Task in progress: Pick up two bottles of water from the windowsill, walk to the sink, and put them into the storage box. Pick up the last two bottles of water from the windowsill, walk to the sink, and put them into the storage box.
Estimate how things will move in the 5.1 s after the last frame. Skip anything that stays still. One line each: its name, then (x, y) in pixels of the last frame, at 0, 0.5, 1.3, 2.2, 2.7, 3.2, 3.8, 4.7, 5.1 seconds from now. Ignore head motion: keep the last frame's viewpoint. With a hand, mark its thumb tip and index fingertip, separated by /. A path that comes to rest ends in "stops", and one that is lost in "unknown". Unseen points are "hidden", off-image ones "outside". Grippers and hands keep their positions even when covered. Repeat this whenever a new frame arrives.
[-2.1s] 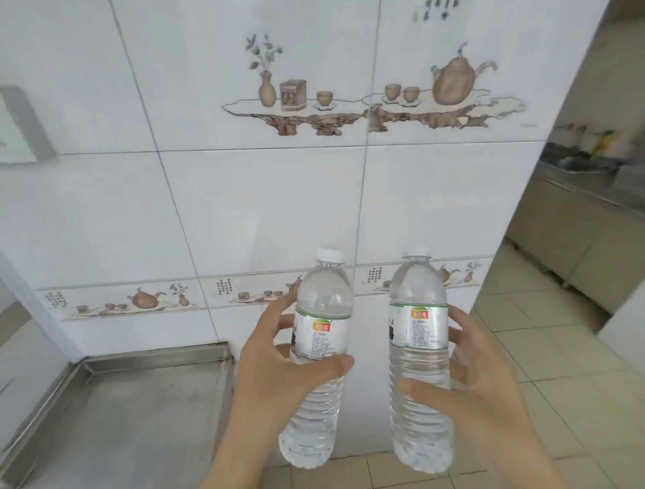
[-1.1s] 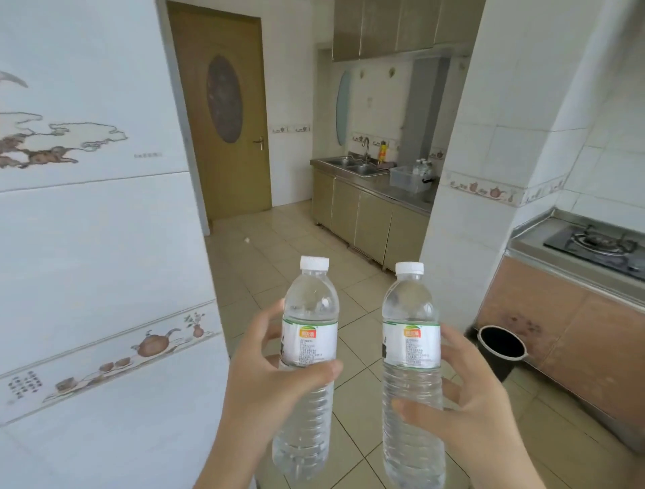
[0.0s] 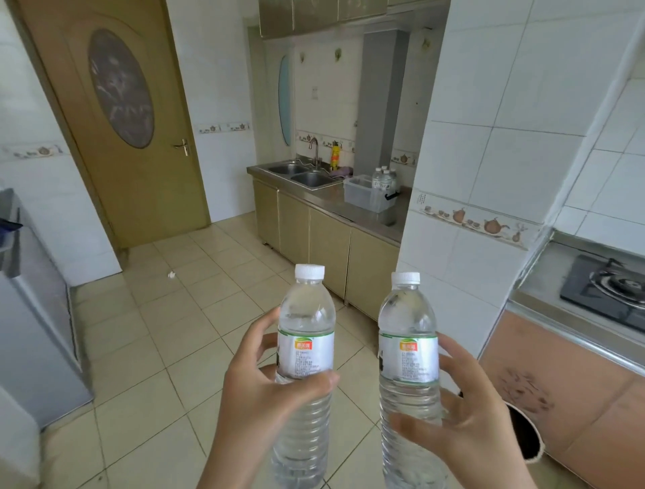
water bottle with orange logo label: (304, 378) (327, 238) (320, 175) (362, 153) (376, 163) (376, 175) (371, 181) stops
water bottle with orange logo label: (409, 383) (376, 241) (351, 180) (376, 158) (384, 170) (385, 181) (382, 186) stops
left hand: (337, 386)/(291, 311) (344, 243)/(317, 210) (328, 178)/(319, 163) (366, 157)/(365, 146) (377, 167)/(378, 158) (376, 179)/(376, 171) (371, 186)/(371, 178) (373, 169)/(380, 170) (361, 173)/(373, 177)
right hand: (386, 433)/(424, 340) (370, 266)/(383, 221) (346, 189)/(357, 168) (368, 163)/(383, 151) (375, 173)/(390, 166) (375, 183)/(389, 179) (374, 188)/(387, 184) (373, 173)/(382, 178) (353, 182)/(365, 187)

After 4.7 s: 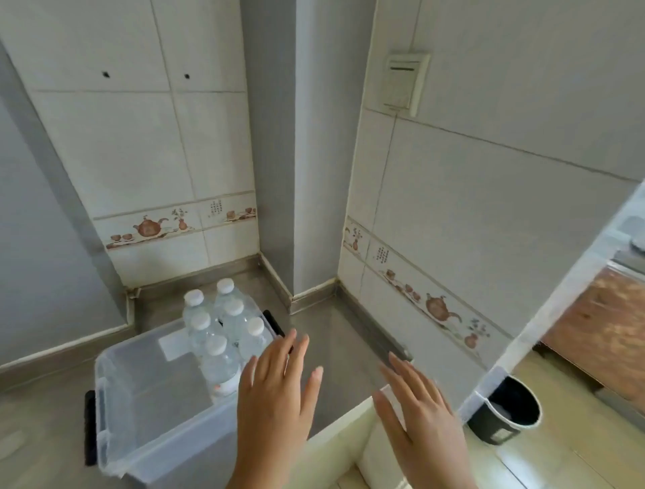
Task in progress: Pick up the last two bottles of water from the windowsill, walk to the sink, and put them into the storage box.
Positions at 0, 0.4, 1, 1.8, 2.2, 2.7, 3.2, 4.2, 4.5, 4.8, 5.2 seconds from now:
left hand: (318, 370)/(306, 343) outside/(540, 448) outside outside unknown
right hand: (377, 392)/(378, 369) outside outside unknown

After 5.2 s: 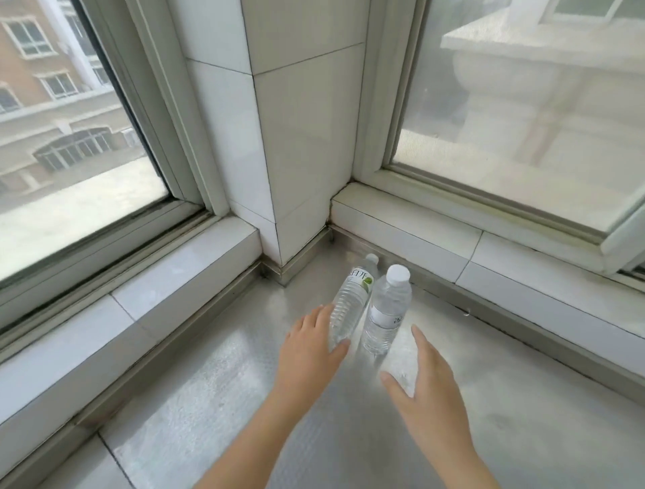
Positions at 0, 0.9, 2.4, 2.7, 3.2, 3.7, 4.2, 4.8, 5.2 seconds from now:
water bottle with green leaf label: (350, 300) (316, 322) hidden hidden hidden hidden hidden hidden hidden
water bottle with black characters on label: (385, 314) (372, 319) hidden hidden hidden hidden hidden hidden hidden
left hand: (350, 337)/(335, 300) (334, 335)/(316, 307) unknown
right hand: (383, 373)/(414, 324) (351, 346)/(374, 308) unknown

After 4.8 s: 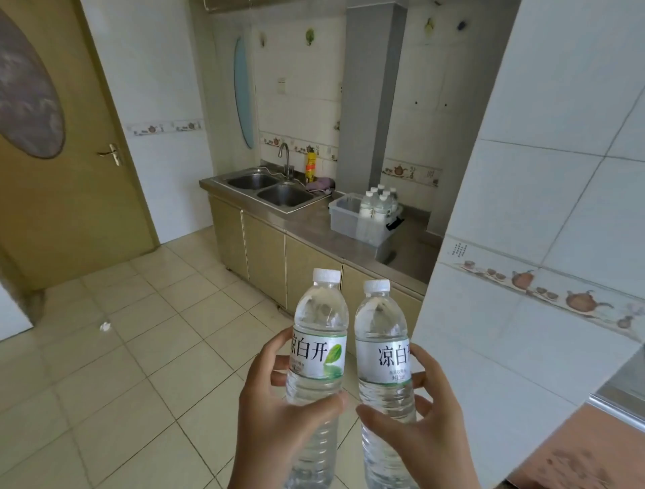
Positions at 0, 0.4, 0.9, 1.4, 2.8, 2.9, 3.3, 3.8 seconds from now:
water bottle with green leaf label: (316, 379) (328, 251) (322, 201) (327, 170) (352, 189) (351, 190) (355, 193) (360, 205)
water bottle with black characters on label: (385, 384) (368, 259) (355, 209) (349, 179) (371, 179) (369, 182) (365, 188) (363, 176)
left hand: (347, 409)/(304, 334) (346, 261)/(317, 231) (334, 208)/(317, 189) (334, 177)/(323, 161) (354, 194)/(352, 183) (353, 196)/(353, 184) (356, 197)/(356, 189) (360, 211)/(360, 200)
right hand: (360, 423)/(402, 354) (352, 279)/(377, 242) (345, 223)/(360, 200) (339, 190)/(355, 170) (364, 178)/(379, 173) (362, 181)/(378, 176) (369, 182)/(369, 177) (361, 169)/(362, 177)

